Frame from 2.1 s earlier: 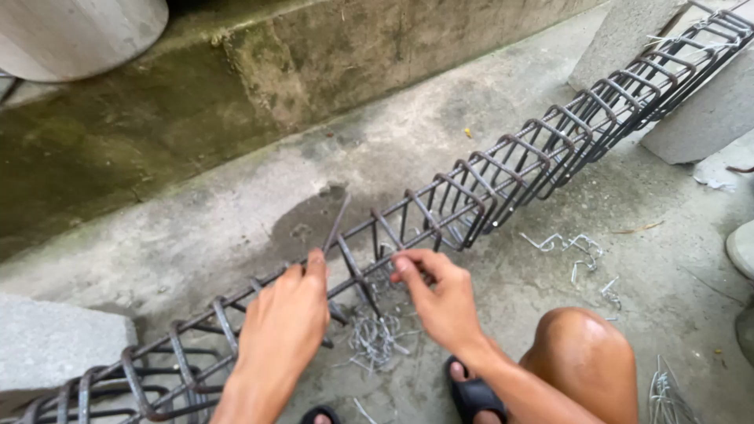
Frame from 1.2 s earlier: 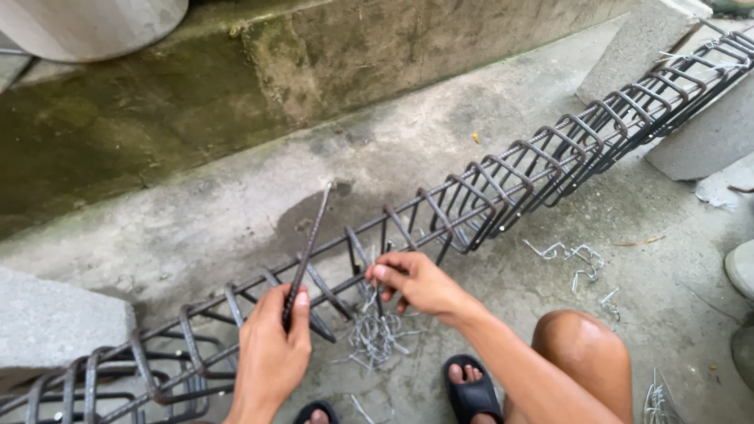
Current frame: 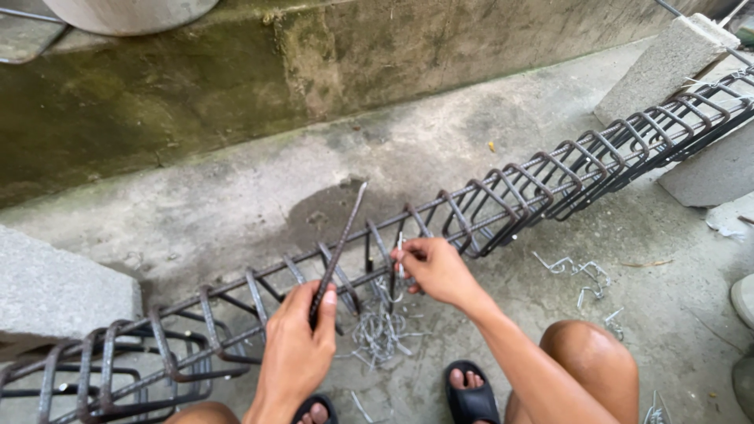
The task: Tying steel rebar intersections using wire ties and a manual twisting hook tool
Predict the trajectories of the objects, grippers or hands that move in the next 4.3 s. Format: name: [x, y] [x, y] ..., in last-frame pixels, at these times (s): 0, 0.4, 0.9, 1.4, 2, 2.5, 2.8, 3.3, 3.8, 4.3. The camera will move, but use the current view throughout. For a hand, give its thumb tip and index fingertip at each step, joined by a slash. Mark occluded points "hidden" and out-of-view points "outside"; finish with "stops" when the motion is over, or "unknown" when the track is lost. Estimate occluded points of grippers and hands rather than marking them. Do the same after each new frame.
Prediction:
steel twisting hook tool: [329, 273] [331, 273] [332, 276] [337, 286] [335, 302] [337, 314] [342, 320] [334, 327] [343, 349] [347, 352]
left hand: [330, 300]/[329, 292] [331, 301]/[331, 291] [331, 305]/[332, 293] [322, 325]/[325, 302] [314, 337]/[323, 313] [307, 357]/[312, 328] [321, 382]/[319, 320] [318, 412]/[314, 329] [310, 398]/[321, 367] [329, 407]/[326, 376]
right hand: [399, 257]/[395, 267] [399, 258]/[396, 269] [405, 248]/[400, 241] [406, 254]/[401, 240] [389, 292]/[385, 285] [386, 304]/[381, 297] [391, 298]/[388, 290] [395, 286]/[398, 281] [410, 263]/[413, 264] [400, 263]/[388, 245]

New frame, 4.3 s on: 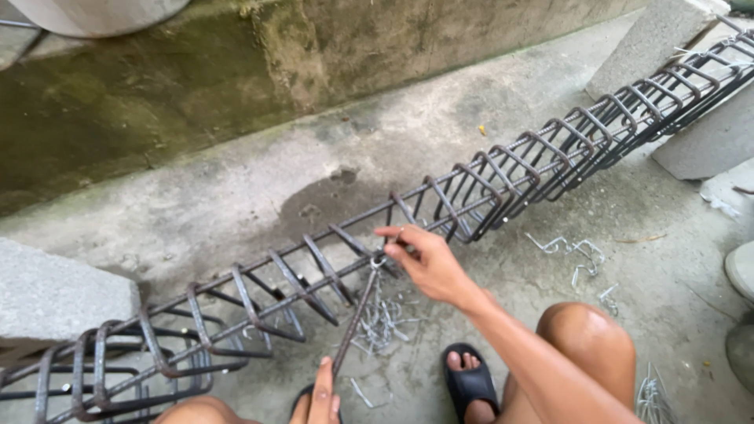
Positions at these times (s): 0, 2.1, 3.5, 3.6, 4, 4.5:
steel twisting hook tool: [345, 344] [400, 357] [385, 355] [380, 351] [376, 312] [348, 303]
left hand: [330, 398]/[325, 368] [413, 412]/[414, 390] [416, 422]/[423, 396] [404, 416]/[418, 392] [375, 363]/[377, 313] [299, 325]/[347, 289]
right hand: [390, 252]/[378, 235] [404, 275]/[361, 241] [382, 255]/[380, 254] stops

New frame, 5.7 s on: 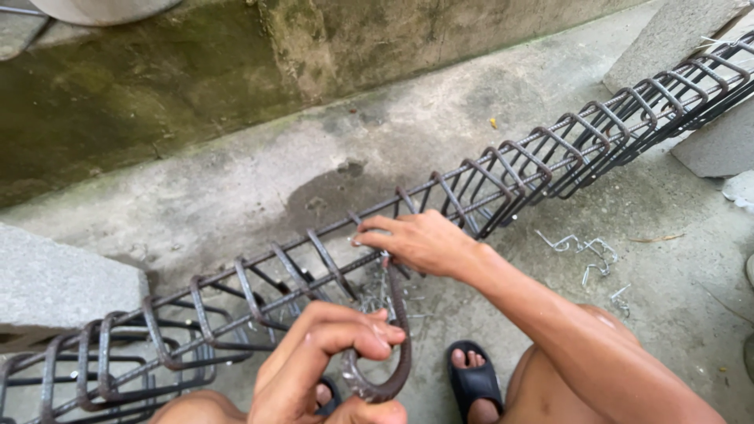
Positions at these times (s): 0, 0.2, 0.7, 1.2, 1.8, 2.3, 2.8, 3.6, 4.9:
steel twisting hook tool: [402, 330] [412, 305] [374, 247] [391, 232] [367, 172] [411, 173] [399, 171] [349, 138] [277, 196]
silver wire tie: [384, 254] [387, 253] hidden hidden hidden [391, 231] [382, 231] [381, 240] [377, 256]
left hand: [406, 410]/[380, 354] [424, 346]/[383, 305] [438, 254]/[400, 183] [445, 240]/[434, 204] [410, 149]/[396, 125] [378, 145]/[449, 122] [393, 139]/[425, 117] [359, 37]/[364, 45] [199, 117]/[217, 129]
right hand: [392, 255]/[360, 238] [391, 262]/[361, 235] [388, 262]/[359, 231] [384, 259]/[367, 243] [393, 252]/[404, 244] [384, 265]/[403, 244] [386, 265]/[362, 233] [385, 266]/[359, 225] [384, 268]/[357, 234]

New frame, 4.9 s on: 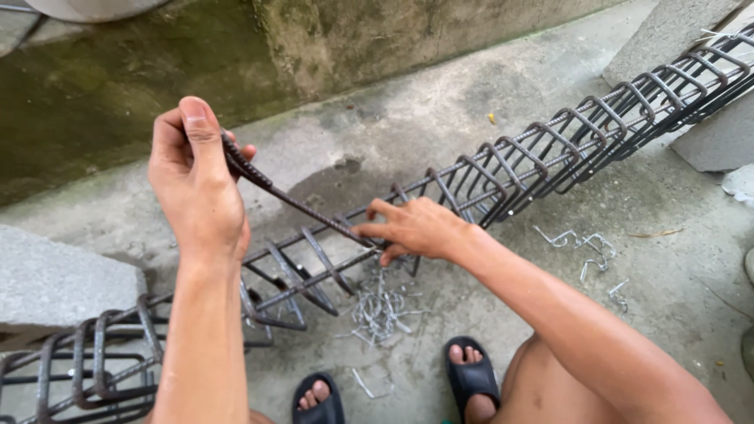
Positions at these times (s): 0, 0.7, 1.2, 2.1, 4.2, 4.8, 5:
steel twisting hook tool: [273, 191] [270, 198] [251, 279] [248, 270] [258, 320] [306, 245] [306, 249]
left hand: [193, 111]/[212, 123] [186, 116]/[200, 126] [119, 263]/[147, 270] [127, 254]/[146, 259] [253, 383]/[258, 359] [303, 250]/[297, 246] [306, 250]/[299, 245]
right hand: [382, 263]/[355, 229] [382, 267]/[360, 229] [379, 268]/[358, 226] [377, 266]/[351, 215] [381, 261]/[363, 206] [371, 232]/[379, 235] [371, 232]/[380, 235]

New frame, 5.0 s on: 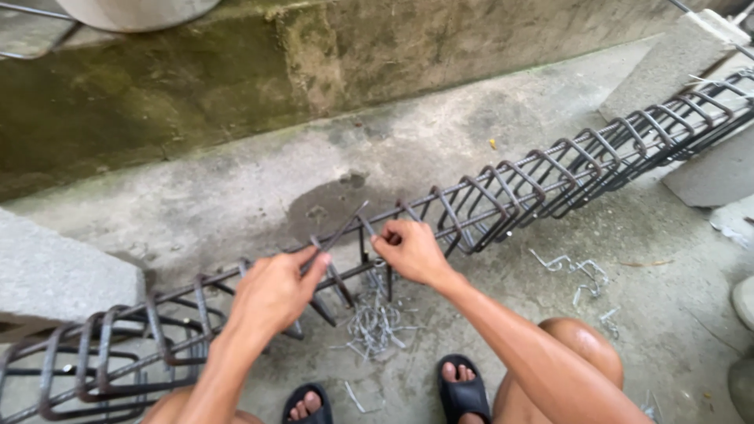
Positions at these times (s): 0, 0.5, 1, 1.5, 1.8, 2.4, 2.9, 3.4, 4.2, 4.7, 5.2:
steel twisting hook tool: [316, 256] [338, 258] [323, 284] [270, 292] [291, 286] [304, 291] [289, 283] [228, 303] [257, 307] [295, 318] [274, 309]
silver wire tie: [362, 409] [362, 409] [362, 409] [362, 409] [362, 409] [356, 403] [356, 400] [366, 373] [332, 338] [334, 336] [352, 312]
left hand: [317, 256]/[308, 251] [339, 278]/[323, 258] [313, 312]/[304, 291] [260, 317]/[278, 315] [270, 318]/[289, 326] [278, 324]/[297, 317] [265, 326]/[284, 322] [263, 354]/[270, 368] [309, 339]/[313, 327] [319, 346]/[326, 340] [306, 321]/[328, 311]
right hand: [376, 244]/[384, 247] [379, 243]/[385, 247] [387, 245]/[382, 235] [368, 393]/[369, 390] [372, 401]/[376, 400] [370, 417]/[371, 406] [375, 408]/[375, 412] [368, 389]/[368, 382] [367, 333]/[375, 318] [363, 306]/[349, 317] [394, 269]/[382, 266]

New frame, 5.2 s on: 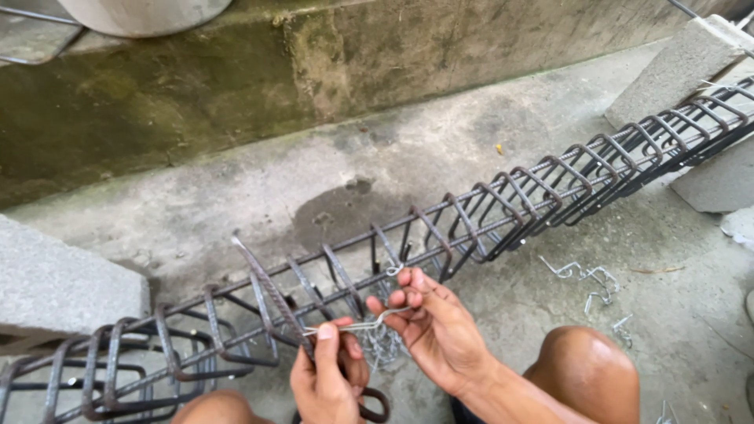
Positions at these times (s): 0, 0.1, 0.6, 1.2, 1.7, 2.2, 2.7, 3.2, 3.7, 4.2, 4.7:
steel twisting hook tool: [290, 320] [305, 322] [367, 322] [367, 324] [368, 325] [365, 318] [387, 341] [334, 314] [335, 330] [345, 336] [375, 359]
silver wire tie: [371, 324] [376, 318] [396, 334] [392, 322] [406, 319] [434, 259] [478, 404] [387, 337] [397, 315] [404, 341] [393, 362]
left hand: [323, 332]/[345, 322] [328, 328]/[352, 318] [378, 354]/[375, 341] [381, 353]/[386, 349] [382, 353]/[390, 351] [367, 355]/[363, 331] [383, 368]/[381, 359] [316, 332]/[331, 375] [365, 357]/[357, 331] [359, 369]/[363, 367] [373, 393]/[373, 398]
right hand: [416, 280]/[404, 277] [421, 272]/[405, 275] [423, 278]/[411, 295] [401, 291]/[396, 279] [429, 265]/[413, 264] [439, 269]/[416, 260] [390, 357]/[400, 372] [411, 348]/[372, 330] [403, 300]/[387, 313] [374, 374]/[382, 368] [408, 383]/[389, 382]

